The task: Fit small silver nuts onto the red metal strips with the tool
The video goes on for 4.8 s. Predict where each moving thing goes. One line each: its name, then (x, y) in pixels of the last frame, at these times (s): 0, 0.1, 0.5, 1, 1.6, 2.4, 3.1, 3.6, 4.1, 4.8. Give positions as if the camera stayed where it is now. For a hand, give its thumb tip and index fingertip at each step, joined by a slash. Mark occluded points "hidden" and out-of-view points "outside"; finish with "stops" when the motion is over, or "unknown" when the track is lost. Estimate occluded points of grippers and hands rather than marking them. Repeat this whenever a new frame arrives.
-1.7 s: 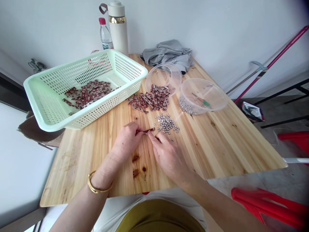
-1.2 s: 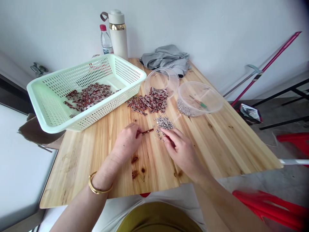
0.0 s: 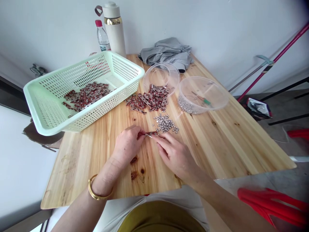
red-handled screwdriver: (154, 139) (154, 139) (155, 138) (152, 138) (152, 138) (162, 138) (149, 130) (147, 137) (151, 135) (149, 132)
red metal strip: (150, 133) (150, 133) (150, 132) (148, 131) (148, 130) (147, 130) (143, 129) stops
right hand: (162, 145)/(151, 136) (162, 145)/(151, 136) (161, 143)/(151, 135) (160, 145)/(150, 136) (160, 146)/(149, 136) (159, 138)/(154, 132) (147, 129)/(146, 130) (148, 135)/(143, 132) (155, 136)/(148, 130) (156, 139)/(147, 131)

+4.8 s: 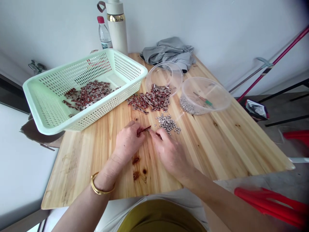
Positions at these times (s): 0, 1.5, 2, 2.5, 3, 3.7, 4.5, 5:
red-handled screwdriver: (151, 132) (166, 128) (155, 126) (153, 129) (155, 132) (152, 129) stops
left hand: (140, 133)/(143, 133) (142, 131)/(143, 132) (143, 131)/(147, 129) stops
right hand: (158, 139)/(149, 131) (163, 128)/(161, 129) (154, 126)/(153, 128) (153, 129)/(150, 131) (160, 135)/(150, 127) (161, 136)/(150, 128) (159, 136)/(150, 128) (161, 137)/(151, 129)

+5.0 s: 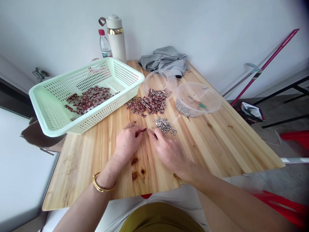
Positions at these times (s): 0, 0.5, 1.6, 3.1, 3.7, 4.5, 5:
red-handled screwdriver: (150, 131) (186, 129) (177, 137) (160, 130) (151, 138) stops
red metal strip: hidden hidden (149, 130) (147, 133) (143, 133) stops
left hand: (140, 132)/(145, 130) (109, 96)/(109, 86) (153, 132)/(150, 127) (147, 134)/(148, 135) (146, 131)/(144, 134) (139, 135)/(141, 137) (139, 135)/(140, 137)
right hand: (158, 139)/(148, 131) (182, 126)/(177, 120) (174, 136)/(168, 134) (155, 130)/(156, 134) (152, 137)/(144, 134) (155, 143)/(148, 136) (155, 143)/(148, 136)

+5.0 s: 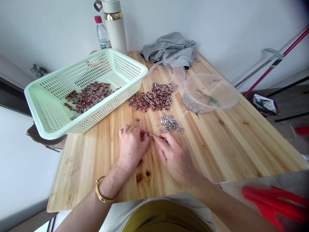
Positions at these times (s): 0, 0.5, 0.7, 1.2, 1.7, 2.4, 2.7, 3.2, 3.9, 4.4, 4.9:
red-handled screwdriver: (154, 137) (152, 137) (153, 137) (152, 136) (159, 136) (188, 136) (182, 138) (188, 141) (184, 142) (180, 142) (186, 137)
red metal strip: hidden hidden hidden hidden hidden hidden hidden hidden (135, 136) (127, 147) (127, 147)
left hand: (143, 134)/(144, 136) (143, 135)/(144, 137) (143, 135)/(144, 137) (143, 135)/(144, 136) (140, 132)/(143, 133) (142, 105)/(145, 100) (152, 107)/(145, 97) (121, 108)/(126, 106) (126, 127)/(132, 127) (136, 133)/(137, 133) (137, 134)/(138, 133)
right hand: (160, 143)/(153, 135) (161, 145)/(152, 136) (161, 146)/(151, 138) (161, 145)/(153, 136) (164, 143)/(153, 134) (181, 135)/(175, 129) (180, 139)/(174, 133) (184, 139)/(177, 134) (180, 141)/(174, 136) (176, 142)/(170, 138) (181, 137)/(175, 134)

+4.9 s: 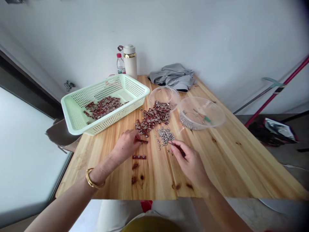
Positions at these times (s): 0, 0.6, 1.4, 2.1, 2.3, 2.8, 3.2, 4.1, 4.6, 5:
red-handled screwdriver: (178, 148) (189, 147) (180, 146) (167, 162) (186, 149) (179, 145) (161, 153) (168, 147) stops
red metal strip: (142, 140) (150, 152) (155, 155) (153, 156) (155, 157) (155, 155) (152, 154) (155, 154) stops
left hand: (138, 141)/(139, 140) (148, 154)/(152, 155) (152, 155)/(154, 155) (151, 155)/(153, 158) (152, 156)/(155, 157) (153, 155)/(152, 157) stops
right hand: (173, 147)/(169, 144) (182, 147)/(181, 149) (174, 147)/(175, 150) (165, 161)/(160, 161) (177, 148)/(174, 148) (174, 146)/(174, 148) (159, 152)/(158, 155) (161, 151)/(160, 152) stops

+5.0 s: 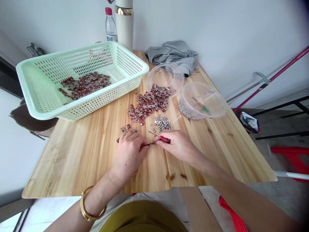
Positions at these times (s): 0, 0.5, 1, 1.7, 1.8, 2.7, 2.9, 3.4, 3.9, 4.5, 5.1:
red-handled screwdriver: (162, 139) (163, 137) (160, 143) (158, 142) (158, 143) (176, 144) (185, 134) (179, 129) (154, 145) (152, 147) (150, 150)
left hand: (146, 145)/(145, 148) (147, 145)/(144, 147) (146, 143)/(145, 148) (146, 143)/(146, 147) (146, 143)/(146, 147) (146, 143)/(143, 147) (145, 145)/(144, 150) (145, 146)/(150, 147) (142, 143)/(147, 145) (140, 144)/(144, 147) (139, 146)/(142, 150)
right hand: (157, 140)/(156, 143) (162, 141)/(156, 134) (167, 154)/(158, 141) (167, 156)/(157, 143) (167, 155)/(157, 143) (173, 145)/(168, 137) (181, 133)/(178, 133) (177, 129)/(176, 131) (153, 144)/(151, 146) (150, 145)/(148, 147) (158, 160)/(150, 147)

